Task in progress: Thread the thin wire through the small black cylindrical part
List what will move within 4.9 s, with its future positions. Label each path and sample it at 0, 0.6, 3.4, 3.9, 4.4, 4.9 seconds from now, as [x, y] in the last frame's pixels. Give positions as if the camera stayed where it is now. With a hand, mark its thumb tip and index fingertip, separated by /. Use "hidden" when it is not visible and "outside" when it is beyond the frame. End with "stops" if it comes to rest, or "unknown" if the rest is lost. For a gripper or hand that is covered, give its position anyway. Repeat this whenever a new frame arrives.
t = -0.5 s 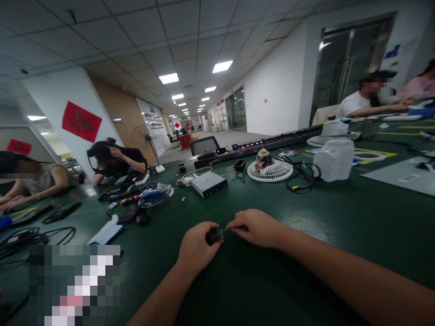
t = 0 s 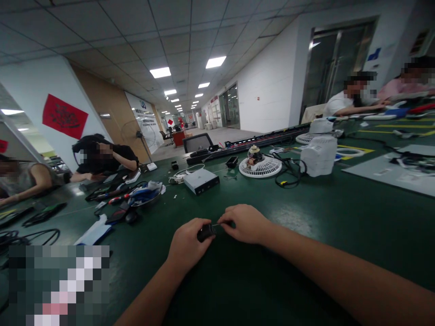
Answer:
small black cylindrical part: [206, 233] [204, 231] [212, 239] [212, 241] [210, 231] [216, 223]
right hand: [224, 227]/[219, 226] [220, 244]/[221, 232] [217, 237]/[217, 233] [218, 240]/[218, 235] [216, 235]/[216, 232] [213, 223]/[212, 220]

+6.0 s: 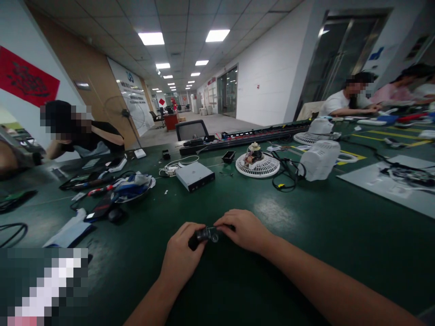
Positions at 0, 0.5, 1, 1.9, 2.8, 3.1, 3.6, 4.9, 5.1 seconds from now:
small black cylindrical part: [200, 237] [197, 239] [188, 229] [199, 239] [201, 239] [202, 241] stops
small dark ring cap: [215, 236] [213, 239] [216, 238] [212, 228] [211, 234] [211, 238] stops
left hand: [202, 240]/[206, 229] [201, 240]/[205, 228] [194, 231]/[193, 220] [207, 241]/[205, 227] [206, 242]/[207, 230] [207, 244]/[209, 234] [207, 245]/[208, 234] [211, 246]/[211, 232] [211, 247]/[213, 234]
right hand: [220, 230]/[214, 229] [219, 235]/[213, 235] [216, 235]/[224, 229] [212, 228]/[211, 223] [213, 235]/[213, 232] [212, 239]/[211, 238] [216, 243]/[213, 240] stops

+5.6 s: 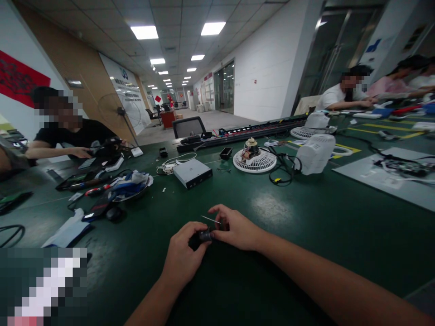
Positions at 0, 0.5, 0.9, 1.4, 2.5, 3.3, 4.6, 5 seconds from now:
small dark ring cap: [210, 235] [202, 229] [204, 231] stops
left hand: [205, 240]/[207, 230] [199, 234]/[198, 224] [199, 237]/[201, 226] [202, 238]/[205, 230] [201, 237]/[204, 227] stops
right hand: [213, 233]/[209, 218] [219, 225]/[212, 226] [220, 229]/[214, 230] [221, 230]/[215, 231] stops

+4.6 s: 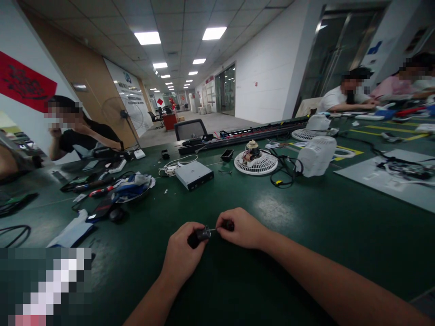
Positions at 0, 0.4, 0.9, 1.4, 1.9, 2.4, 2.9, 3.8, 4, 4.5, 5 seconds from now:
thin metal pick with black handle: [225, 226] [225, 224] [225, 225] [225, 226] [228, 209] [229, 208] [225, 218] [219, 224] [224, 223] stops
small dark ring cap: [208, 233] [208, 232] [213, 233] [213, 234] [220, 209] [217, 220] [213, 232] [210, 233] [203, 229] [206, 230] [208, 233]
left hand: [204, 239]/[206, 229] [204, 239]/[208, 226] [204, 238]/[209, 226] [204, 238]/[210, 226] [201, 235]/[204, 222] [203, 237]/[207, 225] [208, 242]/[209, 231] [206, 240]/[206, 239] [199, 235]/[198, 232] [200, 238]/[201, 236] [203, 239]/[202, 237]
right hand: [222, 231]/[218, 232] [223, 230]/[220, 231] [221, 230]/[219, 232] [221, 231]/[218, 233] [223, 215]/[227, 214] [220, 221]/[219, 216] [214, 233]/[214, 231] [214, 235]/[211, 225] [221, 228]/[215, 224] [221, 233]/[215, 234] [222, 231]/[217, 231]

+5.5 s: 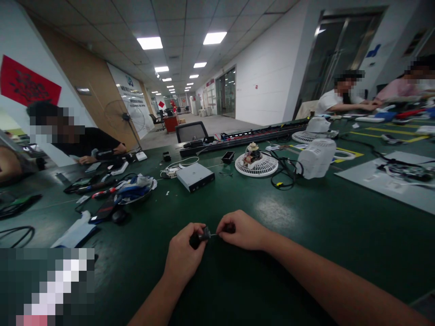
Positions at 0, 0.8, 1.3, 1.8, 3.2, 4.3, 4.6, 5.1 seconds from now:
thin metal pick with black handle: [226, 230] [225, 221] [226, 219] [223, 222] [226, 227] [223, 232] [225, 223] [225, 222]
small dark ring cap: [207, 234] [217, 237] [213, 227] [213, 233] [207, 230] [203, 230] [210, 234] [213, 233]
left hand: [204, 240]/[204, 238] [200, 235]/[198, 231] [205, 239]/[202, 235] [208, 243]/[207, 241] [202, 238]/[200, 235] [201, 237]/[200, 232] [206, 240]/[205, 235] [208, 243]/[207, 240]
right hand: [223, 234]/[217, 235] [218, 234]/[220, 227] [216, 228]/[210, 226] [214, 233]/[214, 232] [223, 231]/[220, 231] [220, 246]/[222, 238] [221, 233]/[217, 228] [216, 233]/[213, 230]

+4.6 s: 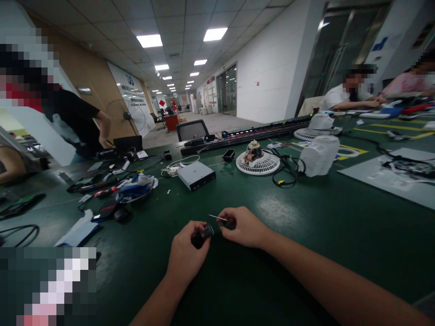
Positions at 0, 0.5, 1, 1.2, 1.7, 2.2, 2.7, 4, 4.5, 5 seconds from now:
small dark ring cap: [211, 232] [214, 231] [214, 233] [216, 236] [214, 235] [211, 232] [208, 230] [211, 232] [220, 237] [213, 226]
left hand: [207, 238]/[206, 233] [209, 241]/[208, 238] [210, 242]/[210, 239] [211, 245]/[211, 241] [209, 243]/[211, 240] [205, 239]/[205, 234] [204, 236]/[203, 231] [206, 239]/[206, 233] [201, 232]/[199, 227] [207, 236]/[204, 230]
right hand: [222, 231]/[218, 226] [217, 231]/[214, 228] [217, 232]/[216, 231] [217, 236]/[218, 232] [215, 238]/[211, 229] [221, 231]/[220, 231] [223, 228]/[219, 229] [223, 233]/[221, 234] [218, 234]/[222, 225] [217, 227]/[212, 222]

